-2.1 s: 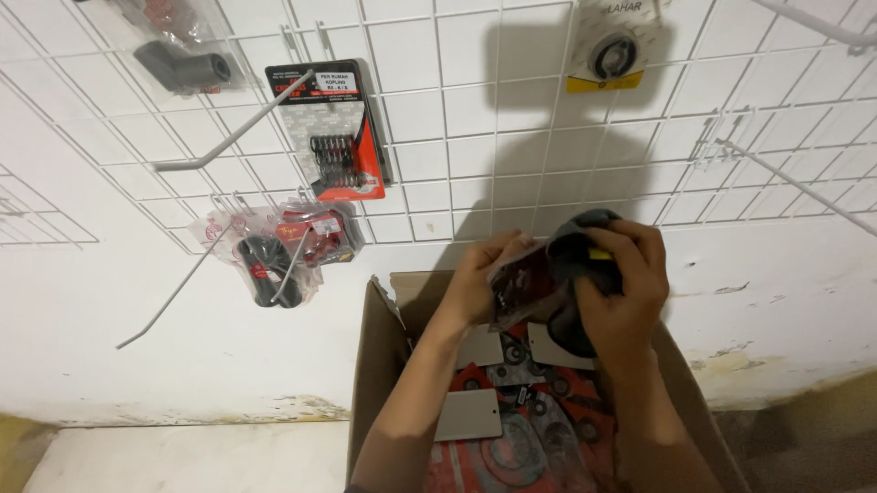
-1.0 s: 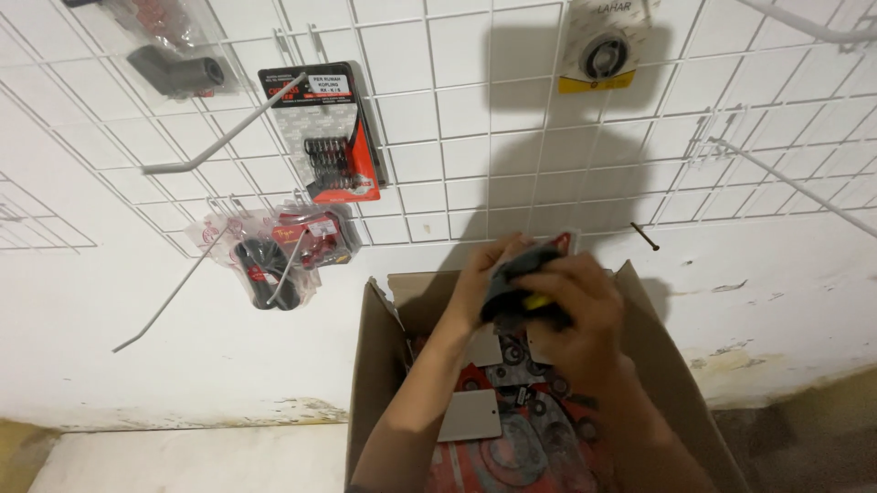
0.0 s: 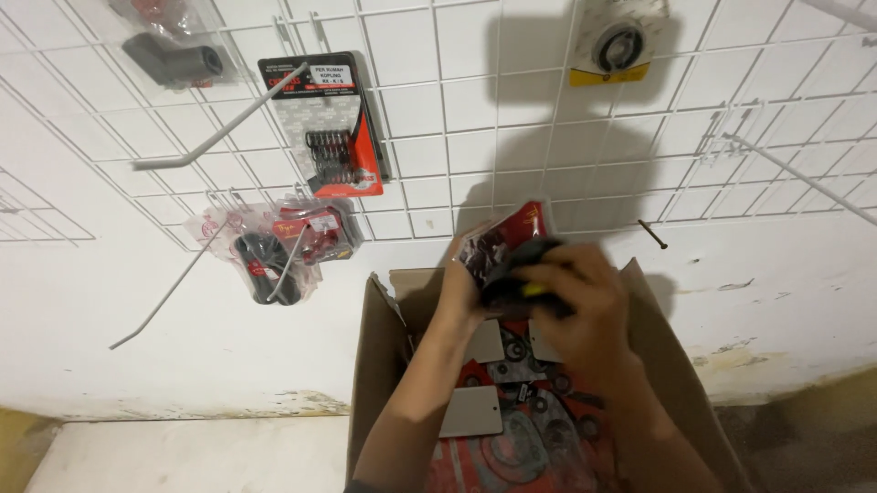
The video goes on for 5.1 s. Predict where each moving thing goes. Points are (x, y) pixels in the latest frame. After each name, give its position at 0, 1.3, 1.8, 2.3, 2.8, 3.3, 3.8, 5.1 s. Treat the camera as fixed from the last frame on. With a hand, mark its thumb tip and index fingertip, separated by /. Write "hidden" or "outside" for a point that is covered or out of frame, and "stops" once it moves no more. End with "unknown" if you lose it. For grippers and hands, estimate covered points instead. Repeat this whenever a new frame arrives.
red blister pack of small parts: (502, 244) (542, 232) (517, 242) (506, 250) (516, 259) (512, 269) (507, 250) (522, 274)
dark grey cloth with yellow patch: (523, 282) (522, 291) (517, 311) (537, 295) (553, 286) (558, 280) (570, 284) (572, 266)
left hand: (506, 228)/(525, 239) (521, 218)/(533, 237) (501, 223)/(512, 236) (494, 221)/(518, 225) (512, 229)/(529, 237) (520, 228)/(531, 236) (499, 220)/(511, 225) (529, 220)/(532, 260)
right hand: (538, 298)/(524, 275) (517, 303)/(514, 274) (529, 327)/(512, 305) (553, 311)/(532, 285) (560, 299)/(545, 265) (565, 289)/(555, 256) (580, 302)/(562, 268) (575, 270)/(580, 242)

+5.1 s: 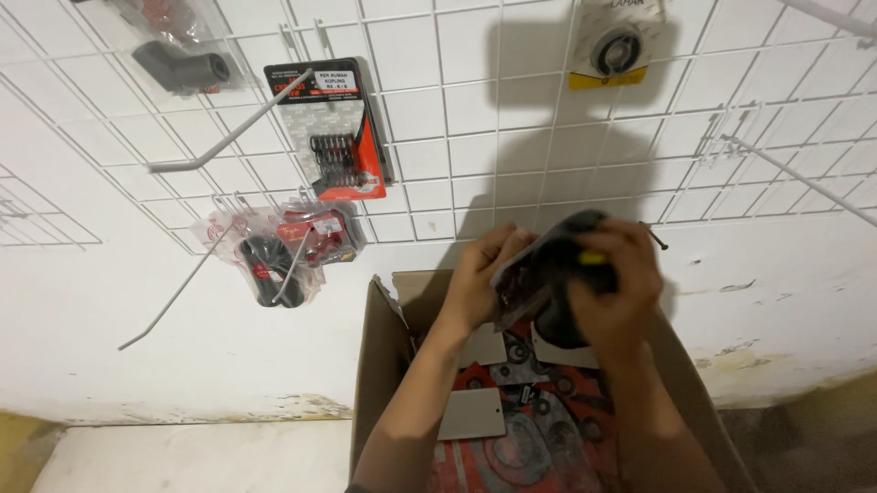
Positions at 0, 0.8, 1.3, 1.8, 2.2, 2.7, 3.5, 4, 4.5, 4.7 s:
red blister pack of small parts: (521, 279) (510, 284) (525, 235) (519, 241) (510, 231) (496, 230) (529, 238) (525, 237) (526, 267) (521, 297)
dark grey cloth with yellow patch: (570, 271) (559, 278) (557, 313) (576, 298) (565, 270) (524, 285) (512, 292) (519, 286) (577, 258) (556, 275)
left hand: (527, 225)/(531, 265) (519, 226)/(525, 264) (529, 229)/(519, 211) (525, 223)/(482, 181) (493, 210)/(510, 211) (433, 201)/(518, 193) (492, 190)/(561, 217) (494, 205)/(532, 212) (514, 217)/(540, 223) (543, 221)/(558, 221)
right hand: (573, 274)/(578, 247) (567, 289)/(561, 255) (556, 273)/(577, 222) (544, 273)/(580, 224) (571, 268)/(571, 237) (532, 298)/(522, 284) (516, 313)/(506, 299) (518, 304)/(514, 281) (568, 264)/(582, 237) (543, 283)/(547, 261)

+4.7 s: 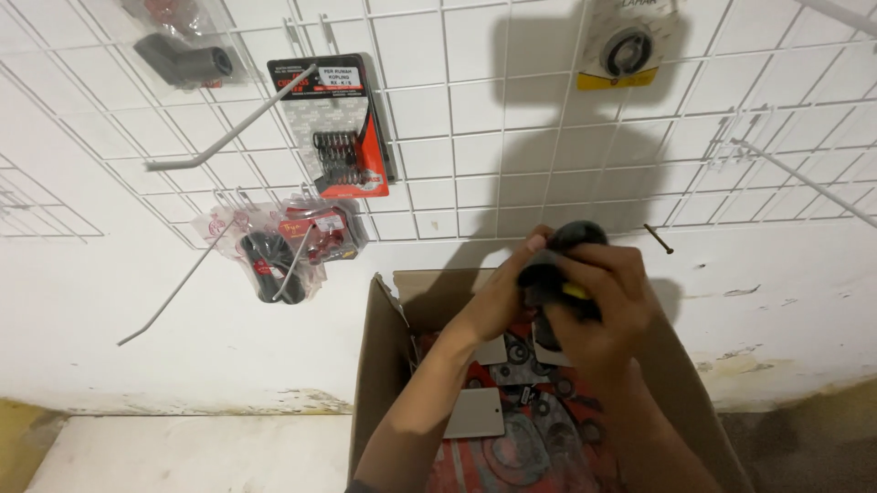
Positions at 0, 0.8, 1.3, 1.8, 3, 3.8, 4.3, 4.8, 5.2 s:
red blister pack of small parts: (526, 299) (538, 287) (537, 285) (529, 295) (525, 243) (499, 242) (510, 247) (543, 286) (547, 290)
dark grey cloth with yellow patch: (562, 277) (578, 273) (595, 255) (549, 271) (517, 292) (519, 298) (558, 278) (599, 270) (588, 266)
left hand: (549, 222)/(565, 221) (542, 241)/(568, 229) (537, 235)/(553, 235) (513, 229)/(572, 248) (507, 195)/(543, 229) (457, 165)/(543, 194) (485, 183)/(548, 209) (534, 242)/(543, 286) (559, 270)/(556, 287)
right hand: (548, 285)/(553, 262) (574, 277)/(583, 253) (590, 265)/(593, 242) (544, 280)/(533, 255) (517, 309)/(496, 308) (512, 314)/(503, 294) (553, 296)/(553, 266) (599, 264)/(609, 244) (591, 272)/(592, 250)

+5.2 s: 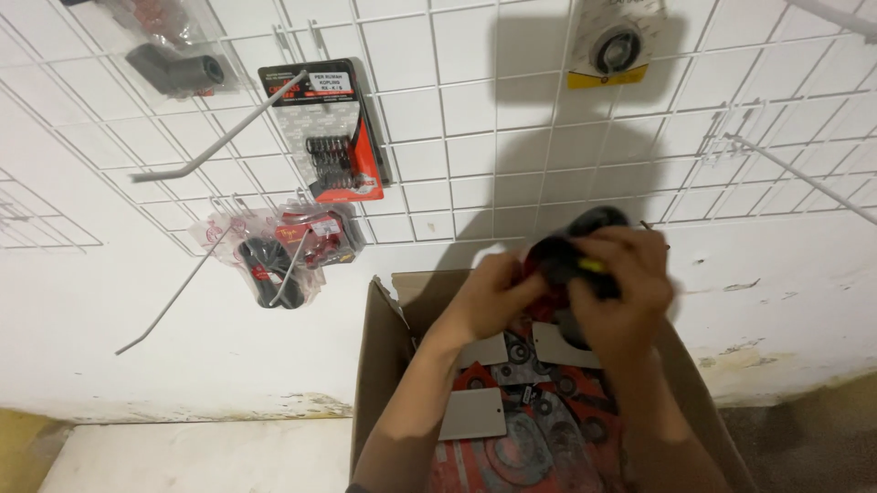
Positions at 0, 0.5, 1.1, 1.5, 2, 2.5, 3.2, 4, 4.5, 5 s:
red blister pack of small parts: (539, 288) (529, 299) (530, 285) (531, 276) (532, 265) (518, 273) (495, 253) (474, 236) (461, 236) (476, 235)
dark grey cloth with yellow patch: (578, 263) (565, 271) (556, 274) (549, 279) (595, 267) (565, 297) (556, 314) (560, 332) (534, 320) (548, 350)
left hand: (549, 268)/(548, 285) (529, 283)/(543, 284) (527, 291)/(543, 287) (526, 288)/(529, 296) (531, 266)/(533, 281) (545, 261)/(534, 271) (497, 218)/(497, 232) (462, 203)/(460, 211) (430, 197)/(482, 174) (414, 196)/(478, 162)
right hand: (581, 269)/(581, 247) (562, 287)/(563, 259) (552, 283)/(549, 265) (546, 277)/(542, 266) (604, 260)/(612, 228) (587, 243)/(592, 213) (546, 266)/(554, 244) (545, 284)/(548, 256) (527, 284)/(530, 257) (518, 299)/(518, 271)

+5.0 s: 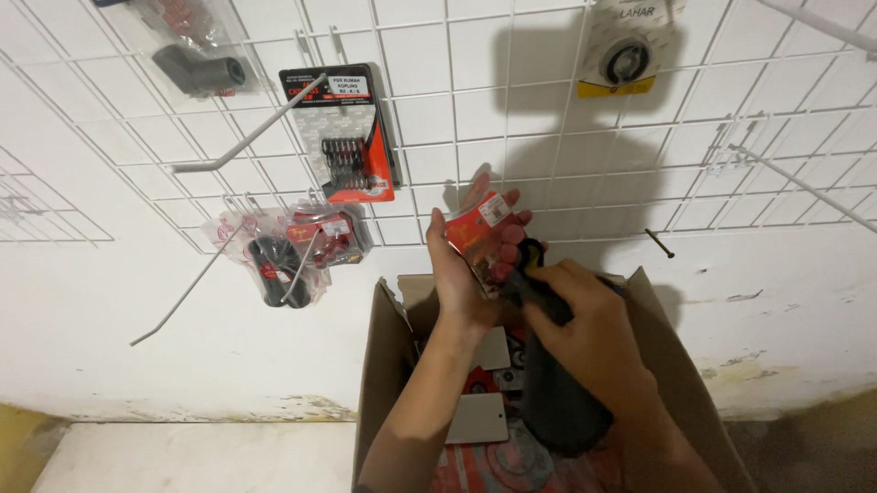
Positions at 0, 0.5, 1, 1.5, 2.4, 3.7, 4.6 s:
red blister pack of small parts: (485, 240) (485, 238) (523, 263) (521, 248) (526, 281) (545, 284) (532, 296)
dark grey cloth with yellow patch: (554, 353) (563, 359) (559, 331) (553, 351) (552, 303) (579, 304) (564, 300)
left hand: (427, 200)/(489, 169) (438, 205)/(490, 168) (519, 226)/(550, 200) (494, 217)/(541, 199) (524, 231)/(549, 257) (533, 248)/(577, 233) (551, 250)/(569, 244)
right hand: (525, 303)/(525, 276) (540, 321)/(537, 280) (548, 304)/(541, 268) (513, 322)/(508, 290) (553, 265)/(565, 242) (577, 264)/(595, 243) (559, 271)/(572, 251)

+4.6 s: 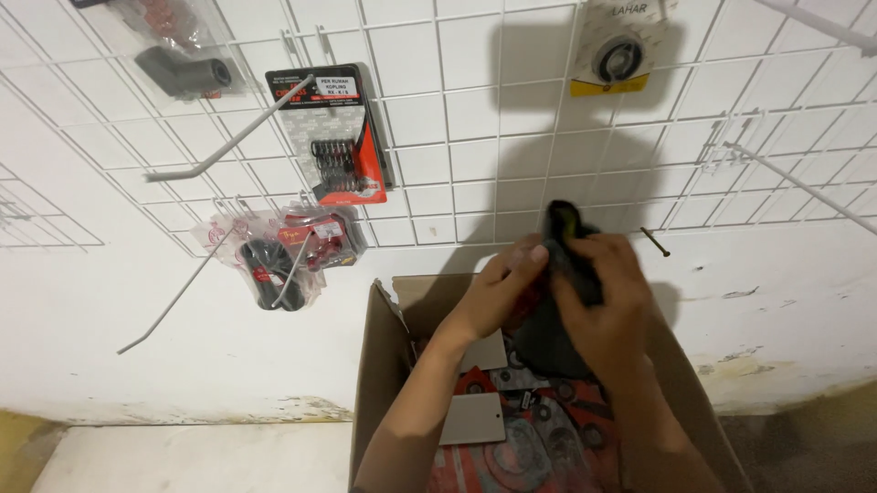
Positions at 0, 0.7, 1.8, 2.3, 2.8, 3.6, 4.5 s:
red blister pack of small parts: (526, 294) (468, 232) hidden (491, 239) (479, 239) hidden (511, 232)
dark grey cloth with yellow patch: (559, 299) (521, 355) (530, 330) (531, 370) (532, 344) (535, 314) (529, 319)
left hand: (544, 248)/(563, 241) (426, 216)/(438, 171) (515, 253)/(532, 200) (473, 230)/(497, 184) (434, 216)/(472, 179) (512, 244)/(532, 204) (524, 230)/(523, 188)
right hand: (553, 269)/(567, 248) (500, 324)/(496, 295) (523, 290)/(526, 261) (501, 325)/(497, 292) (513, 284)/(512, 270) (541, 270)/(543, 247) (540, 258)/(537, 247)

